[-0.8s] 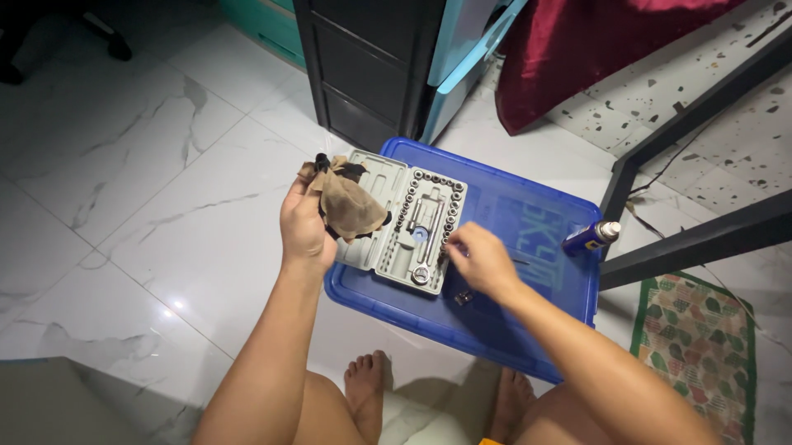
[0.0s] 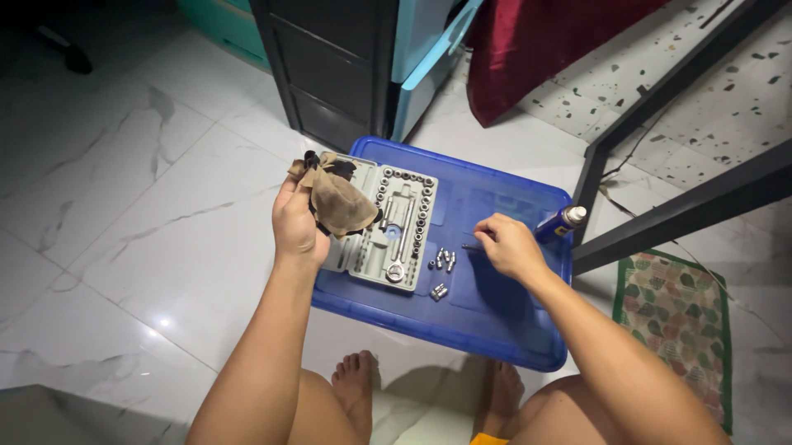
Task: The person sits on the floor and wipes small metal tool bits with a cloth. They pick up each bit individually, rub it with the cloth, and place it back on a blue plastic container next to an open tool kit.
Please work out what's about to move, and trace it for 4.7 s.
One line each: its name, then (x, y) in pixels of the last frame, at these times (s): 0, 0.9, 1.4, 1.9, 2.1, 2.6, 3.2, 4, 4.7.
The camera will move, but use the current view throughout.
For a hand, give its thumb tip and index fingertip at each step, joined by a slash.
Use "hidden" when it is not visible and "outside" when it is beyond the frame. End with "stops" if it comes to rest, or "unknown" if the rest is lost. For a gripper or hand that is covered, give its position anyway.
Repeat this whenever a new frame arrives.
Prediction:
brown and black cloth: (338, 199) (364, 200) (365, 200) (366, 201) (366, 200) (371, 205) (454, 242) (453, 232) (449, 246)
small metal socket bit: (432, 265) (432, 265) (432, 265) (432, 265) (432, 265) (456, 235) (472, 217) (457, 216) (454, 219)
left hand: (307, 170)/(316, 158) (337, 169)/(346, 159) (336, 170)/(344, 160) (340, 169)/(350, 159) (336, 171)/(348, 159) (346, 176)/(355, 167) (448, 215)/(460, 215) (447, 214)/(453, 207) (440, 227)/(448, 224)
right hand: (477, 233)/(478, 231) (456, 261)/(454, 251) (452, 267)/(447, 255) (446, 272)/(442, 257) (443, 272)/(441, 256) (465, 233)/(457, 233) (484, 219)/(479, 213) (466, 223)/(467, 215) (463, 224)/(467, 220)

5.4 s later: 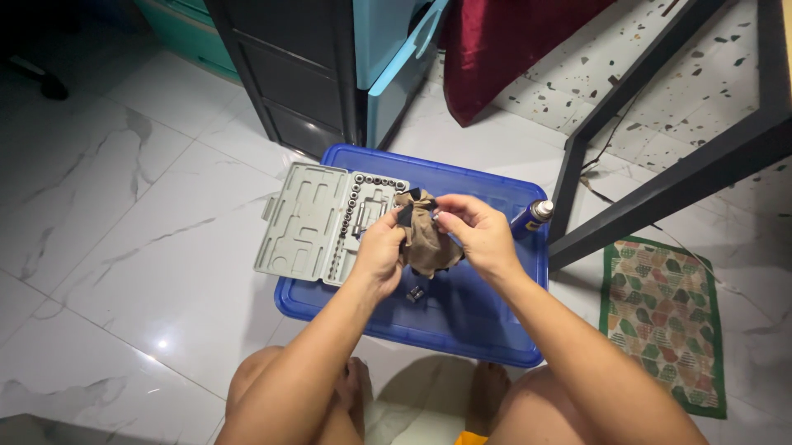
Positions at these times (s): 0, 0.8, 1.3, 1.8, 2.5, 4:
brown and black cloth: (424, 236) (418, 241) (417, 240) (371, 219) (306, 217) (321, 217)
small metal socket bit: (436, 214) (419, 218) (423, 218) (432, 210) (389, 261) hidden
left hand: (413, 226)/(422, 205) (411, 218)/(414, 219) (409, 217)/(416, 215) (354, 194)/(361, 188) (283, 197)/(285, 184) (299, 196)/(304, 186)
right hand: (443, 215)/(437, 202) (426, 227)/(424, 214) (430, 222)/(427, 216) (442, 211)/(436, 211) (398, 262)/(393, 255) (470, 213)/(469, 209)

